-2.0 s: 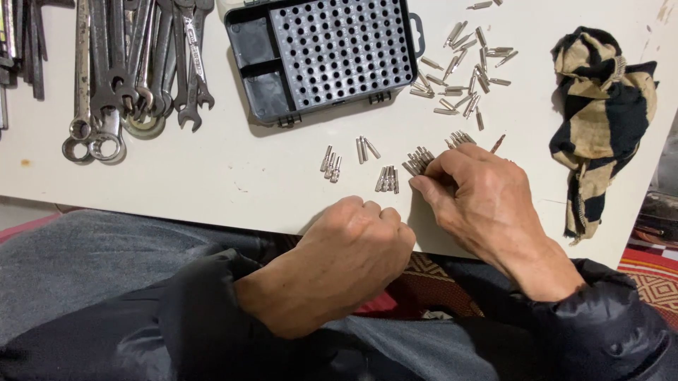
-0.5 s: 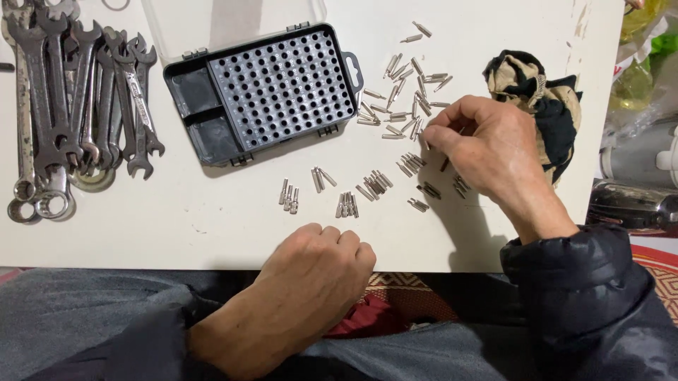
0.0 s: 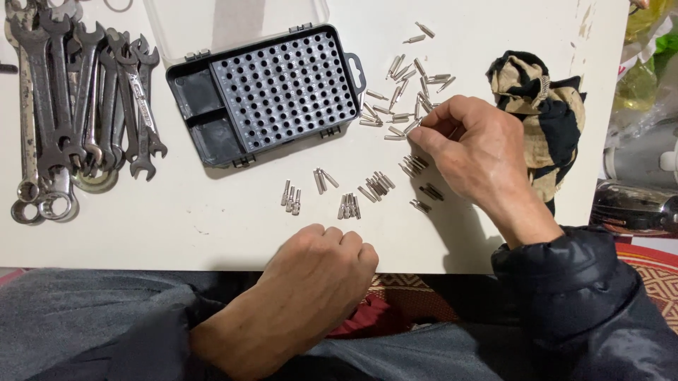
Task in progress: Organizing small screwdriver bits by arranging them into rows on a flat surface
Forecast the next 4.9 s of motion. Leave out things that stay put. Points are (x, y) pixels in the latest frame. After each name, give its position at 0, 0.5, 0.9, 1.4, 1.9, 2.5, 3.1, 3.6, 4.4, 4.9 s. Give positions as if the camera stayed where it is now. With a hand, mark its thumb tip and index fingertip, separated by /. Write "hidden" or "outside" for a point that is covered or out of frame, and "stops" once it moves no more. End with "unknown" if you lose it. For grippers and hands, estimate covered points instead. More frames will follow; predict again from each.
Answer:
small silver screwdriver bit: (413, 126) (414, 125) (436, 132) (483, 162) (471, 180) hidden hidden hidden (472, 182) (472, 182)
small silver screwdriver bit: hidden hidden hidden hidden hidden hidden (368, 123) (368, 129) (477, 158) (479, 166)
right hand: (413, 129)/(422, 133) (421, 140)/(423, 135) (445, 133)/(447, 137) (490, 171)/(483, 160) (489, 181)/(474, 174) (381, 138)/(388, 133) (372, 135)/(372, 127) (378, 133)/(384, 128) (480, 149)/(487, 145) (487, 170)/(489, 171)

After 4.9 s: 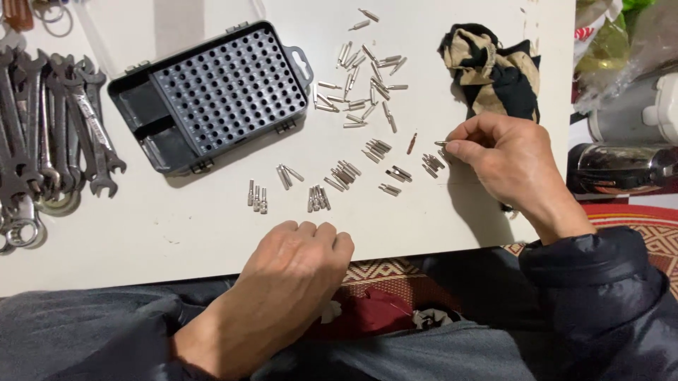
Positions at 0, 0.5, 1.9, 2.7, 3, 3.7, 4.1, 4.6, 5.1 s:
small silver screwdriver bit: (392, 124) (392, 124) (390, 121) (391, 121) (391, 122) (388, 116) (388, 120) (353, 188) (391, 149)
left hand: (318, 248)/(325, 267) (322, 254)/(330, 267) (317, 249)/(319, 271) (320, 253)/(321, 269) (322, 252)/(323, 268) (326, 256)/(327, 264) (324, 253)/(324, 267) (356, 285)/(339, 284) (332, 273)/(327, 303)
right hand: (449, 145)/(451, 146) (457, 165)/(453, 153) (391, 123)/(399, 133) (398, 126)/(402, 131) (399, 129)/(402, 136) (393, 123)/(400, 117) (392, 127)/(400, 117) (355, 197)/(354, 185) (389, 159)/(384, 144)

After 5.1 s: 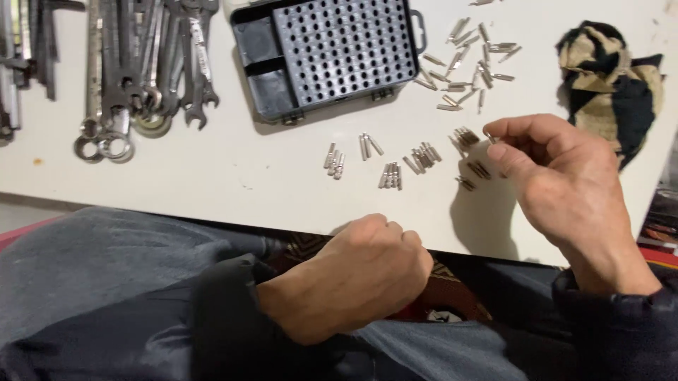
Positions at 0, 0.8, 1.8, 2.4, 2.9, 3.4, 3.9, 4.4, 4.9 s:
small silver screwdriver bit: (490, 139) (494, 177) (483, 155) (430, 179) (431, 172) (425, 166) (394, 152) (384, 143) (381, 139)
left hand: (398, 252)/(387, 281) (402, 252)/(394, 270) (399, 250)/(394, 266) (406, 306)/(391, 262) (407, 291)/(392, 264) (404, 262)/(394, 267) (381, 253)/(385, 269) (375, 255)/(383, 272) (374, 256)/(384, 267)
right hand: (490, 148)/(486, 132) (499, 187)/(498, 181) (493, 161)/(499, 151) (440, 184)/(445, 170) (440, 177)/(446, 161) (437, 172)/(443, 152) (404, 154)/(413, 134) (397, 147)/(405, 126) (387, 152)/(389, 142)

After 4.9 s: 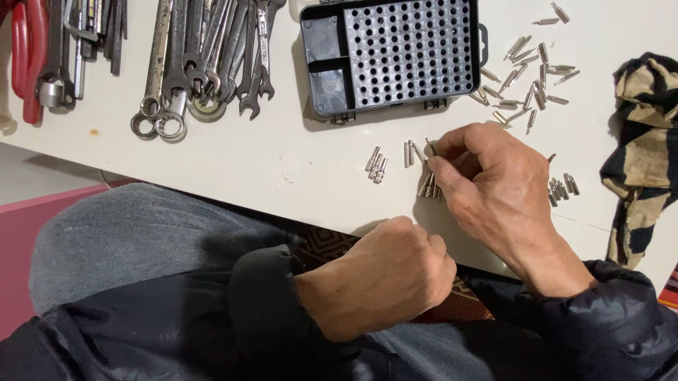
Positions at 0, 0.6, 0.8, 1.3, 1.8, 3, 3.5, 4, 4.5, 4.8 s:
left hand: (408, 263)/(416, 275) (411, 263)/(414, 277) (410, 263)/(414, 277) (420, 265)/(422, 272) (417, 262)/(414, 270) (412, 272)/(416, 275) (419, 268)/(418, 276) (430, 267)/(415, 274) (419, 257)/(415, 268) (414, 257)/(414, 267)
right hand: (436, 161)/(439, 151) (428, 166)/(426, 161) (430, 166)/(431, 162) (427, 162)/(443, 160) (431, 160)/(434, 163) (431, 159)/(433, 163) (429, 159)/(436, 164) (443, 159)/(447, 151) (581, 109)/(575, 106) (573, 106)/(568, 110)

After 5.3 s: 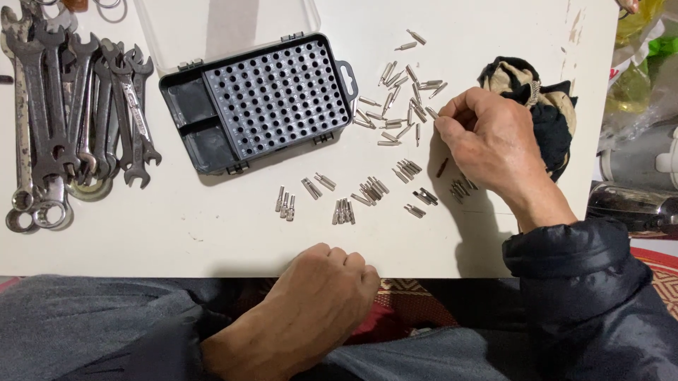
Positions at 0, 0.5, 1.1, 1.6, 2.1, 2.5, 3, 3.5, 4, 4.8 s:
small silver screwdriver bit: (432, 113) (440, 109) (441, 110) (439, 119) (383, 159) (353, 159) (380, 147) (399, 162) (391, 165) (333, 169)
left hand: (350, 285)/(353, 285) (346, 284)/(350, 286) (349, 283)/(351, 291) (352, 285)/(350, 295) (366, 299)/(349, 301) (343, 289)/(349, 291) (334, 289)/(343, 296) (370, 320)/(346, 298) (367, 300)/(356, 296) (352, 291)/(353, 290)
right hand: (446, 119)/(443, 127) (451, 117)/(455, 120) (448, 120)/(441, 109) (448, 128)/(441, 119) (393, 166)/(387, 158) (360, 167)/(354, 151) (388, 154)/(381, 142) (409, 166)/(403, 161) (399, 169)/(395, 164) (336, 179)/(333, 174)

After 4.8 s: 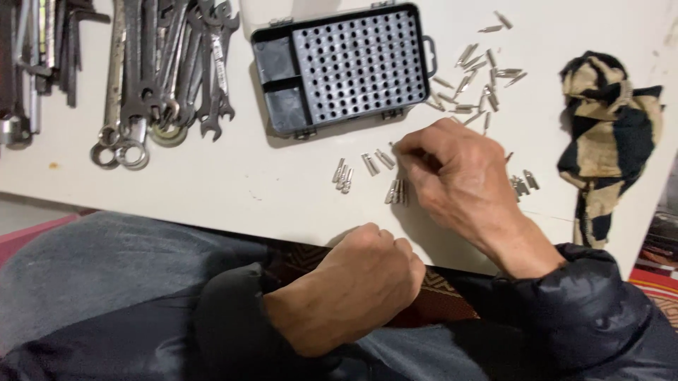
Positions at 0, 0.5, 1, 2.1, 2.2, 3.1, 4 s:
small silver screwdriver bit: hidden hidden (448, 112) (555, 100) (578, 119) (553, 197) (544, 177)
left hand: (397, 271)/(397, 271) (399, 268)/(391, 280) (400, 267)/(393, 276) (395, 266)/(387, 280) (392, 266)/(390, 280) (397, 293)/(409, 276) (393, 290)/(406, 274)
right hand: (401, 156)/(397, 151) (469, 118)/(468, 112) (459, 113)/(458, 109) (557, 108)/(544, 85) (572, 130)/(581, 110) (567, 203)/(562, 197) (556, 185)/(552, 189)

